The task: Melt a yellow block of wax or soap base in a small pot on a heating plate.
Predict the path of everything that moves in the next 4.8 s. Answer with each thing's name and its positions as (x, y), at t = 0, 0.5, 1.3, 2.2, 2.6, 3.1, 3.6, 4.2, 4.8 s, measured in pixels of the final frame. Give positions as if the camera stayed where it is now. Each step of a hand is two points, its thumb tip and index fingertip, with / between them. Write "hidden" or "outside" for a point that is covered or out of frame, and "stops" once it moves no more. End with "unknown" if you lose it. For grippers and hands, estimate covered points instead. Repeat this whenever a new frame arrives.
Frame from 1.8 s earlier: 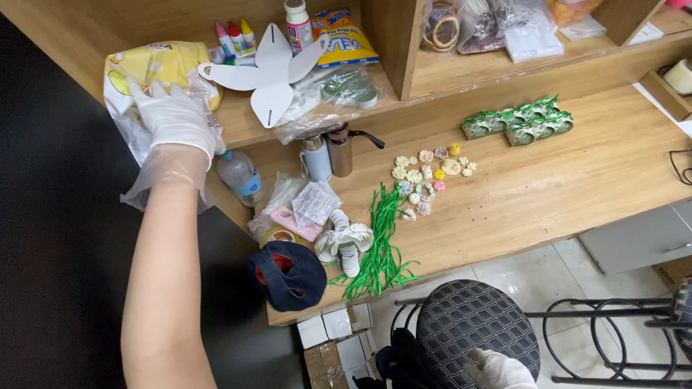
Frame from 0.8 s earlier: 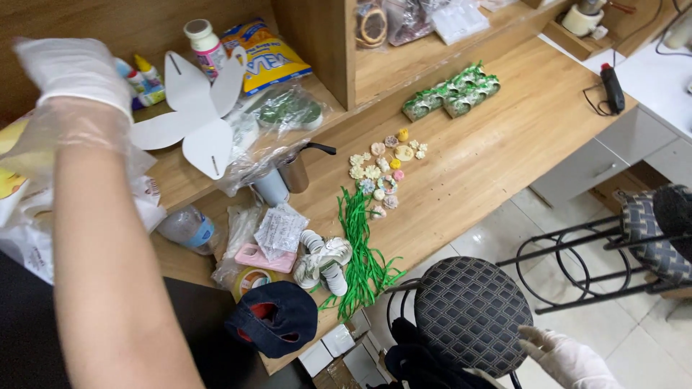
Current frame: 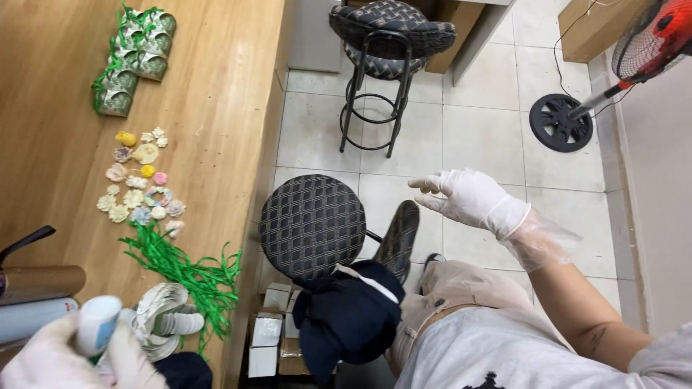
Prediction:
small green dye bottle: (95, 326) (513, 197) (539, 92) outside outside outside outside outside outside
green bottle cap: hidden (510, 195) (546, 90) outside outside outside outside outside outside
left hand: (106, 324)/(118, 315) (500, 187)/(509, 188) (527, 87)/(532, 100) outside outside outside outside outside outside
right hand: (419, 202)/(413, 186) (550, 209)/(542, 192) (548, 84)/(556, 100) outside outside outside outside outside outside

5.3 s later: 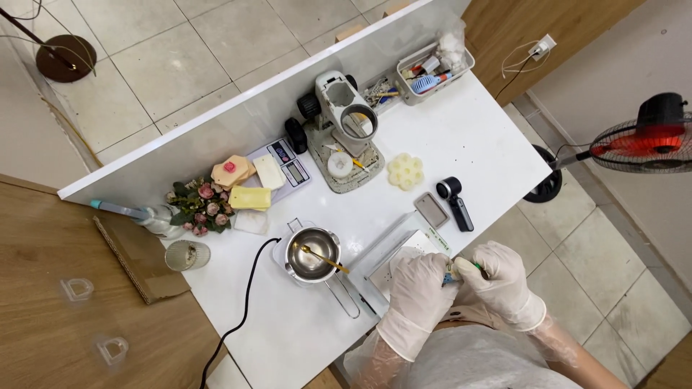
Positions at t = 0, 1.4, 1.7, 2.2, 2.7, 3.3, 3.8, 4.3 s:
small green dye bottle: (450, 274) (507, 267) (487, 276) (476, 278) (481, 272) (473, 269) (468, 274) (460, 272)
green bottle cap: (480, 269) (524, 250) (501, 265) (485, 266) (494, 255) (510, 261) (506, 244) (516, 221)
left hand: (458, 281)/(447, 269) (522, 261)/(515, 263) (495, 273)/(503, 274) (483, 268)/(483, 265) (484, 259)/(479, 249) (489, 265)/(477, 266) (488, 259)/(473, 272) (478, 256)/(467, 270)
right hand: (456, 262)/(479, 274) (502, 266)/(531, 253) (481, 282)/(511, 262) (478, 282)/(486, 264) (483, 272)/(482, 263) (515, 274)/(510, 264) (513, 254)/(504, 230) (530, 219)/(515, 211)

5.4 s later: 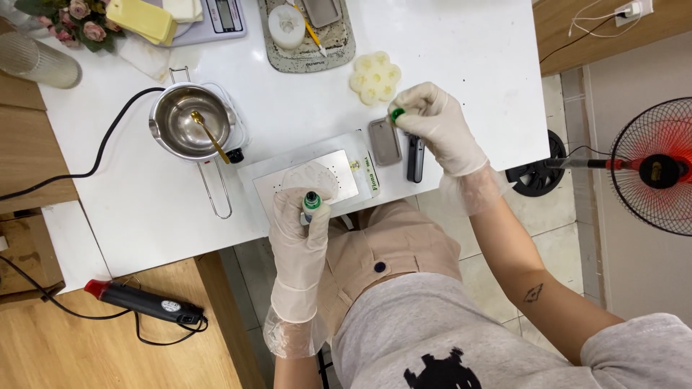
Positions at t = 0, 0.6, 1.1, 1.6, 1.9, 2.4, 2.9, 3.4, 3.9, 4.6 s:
small green dye bottle: (310, 205) (298, 193) (300, 191) (305, 192) (302, 194) (285, 200) (289, 199) (256, 211) (199, 226) (207, 226)
green bottle cap: (397, 113) (376, 67) (338, 85) (341, 83) (367, 92) (348, 92) (344, 94) (271, 58) hidden hidden
white cotton pads: (145, 57) (145, 57) (145, 57) (145, 57) (145, 57) (145, 57) (145, 57) (145, 57) (154, 56) (245, 77)
left hand: (328, 205)/(322, 195) (319, 190)/(309, 183) (319, 189)/(311, 180) (324, 191)/(312, 181) (322, 192)/(313, 184) (304, 199)/(296, 190) (308, 197)/(300, 186) (279, 204)/(264, 191) (215, 217)/(208, 204) (224, 218)/(217, 207)
right hand: (399, 120)/(404, 102) (372, 74)/(380, 66) (333, 95)/(338, 86) (337, 93)/(342, 85) (364, 103)/(369, 95) (341, 102)/(346, 92) (338, 103)/(344, 94) (276, 71)/(252, 40) (207, 57)/(181, 59) (309, 81)/(286, 75)

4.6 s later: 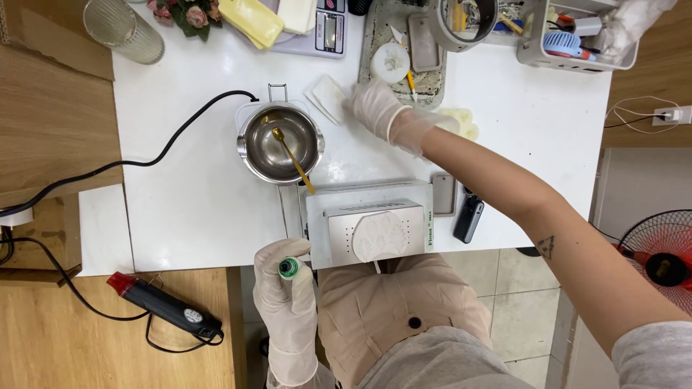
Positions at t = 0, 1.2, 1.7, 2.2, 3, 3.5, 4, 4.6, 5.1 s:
small green dye bottle: (289, 268) (302, 276) (365, 235) (422, 211) (327, 115) (300, 120) (297, 118) (311, 108) (365, 145)
white cotton pads: (329, 99) (377, 142) stops
left hand: (310, 265)/(301, 248) (323, 273)/(315, 254) (390, 241)/(380, 207) (452, 238)/(447, 200) (268, 210)/(274, 203) (266, 208)/(272, 201) (258, 218)/(266, 207) (251, 225)/(261, 213) (326, 225)/(292, 201)
right hand: (384, 115)/(361, 102) (379, 129)/(375, 104) (436, 185)/(399, 180) (432, 195)/(395, 194) (331, 101)/(338, 116) (291, 121)/(318, 121) (289, 119)/(311, 118) (306, 102)/(323, 117) (372, 125)/(375, 175)

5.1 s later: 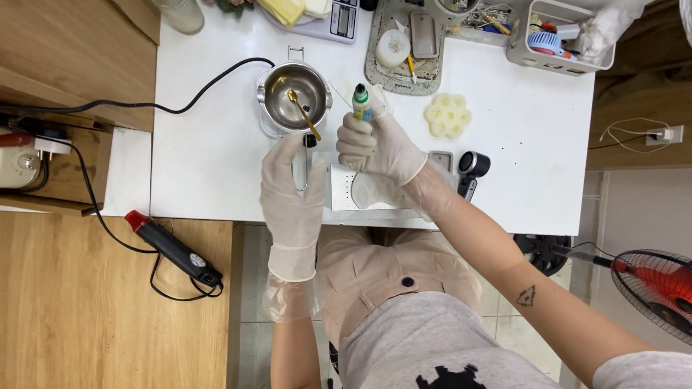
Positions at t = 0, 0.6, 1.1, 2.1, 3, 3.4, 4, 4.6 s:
small green dye bottle: (362, 105) (319, 145) (311, 143) (423, 182) (550, 210) (618, 270) (649, 351) outside
green bottle cap: (373, 106) (373, 106) (372, 111) (454, 168) (576, 209) (648, 272) (641, 354) outside
left hand: (324, 161)/(297, 136) (325, 143)/(322, 127) (308, 138)/(316, 129) (436, 193)/(433, 170) (550, 202)/(532, 215) (602, 259)/(581, 269) (667, 346)/(632, 345) outside
right hand: (369, 88)/(371, 132) (364, 119)/(355, 136) (376, 117)/(369, 105) (453, 181)/(450, 163) (575, 225)/(573, 209) (662, 280)/(653, 270) (656, 350)/(654, 358) outside

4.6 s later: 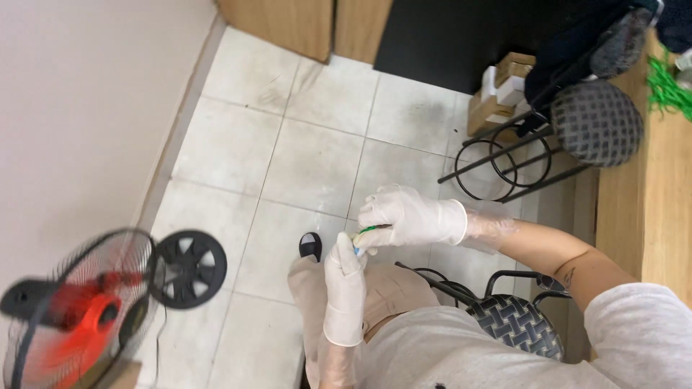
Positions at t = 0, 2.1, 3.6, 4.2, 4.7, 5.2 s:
left hand: (343, 236)/(370, 252) (517, 80)/(514, 88) unknown

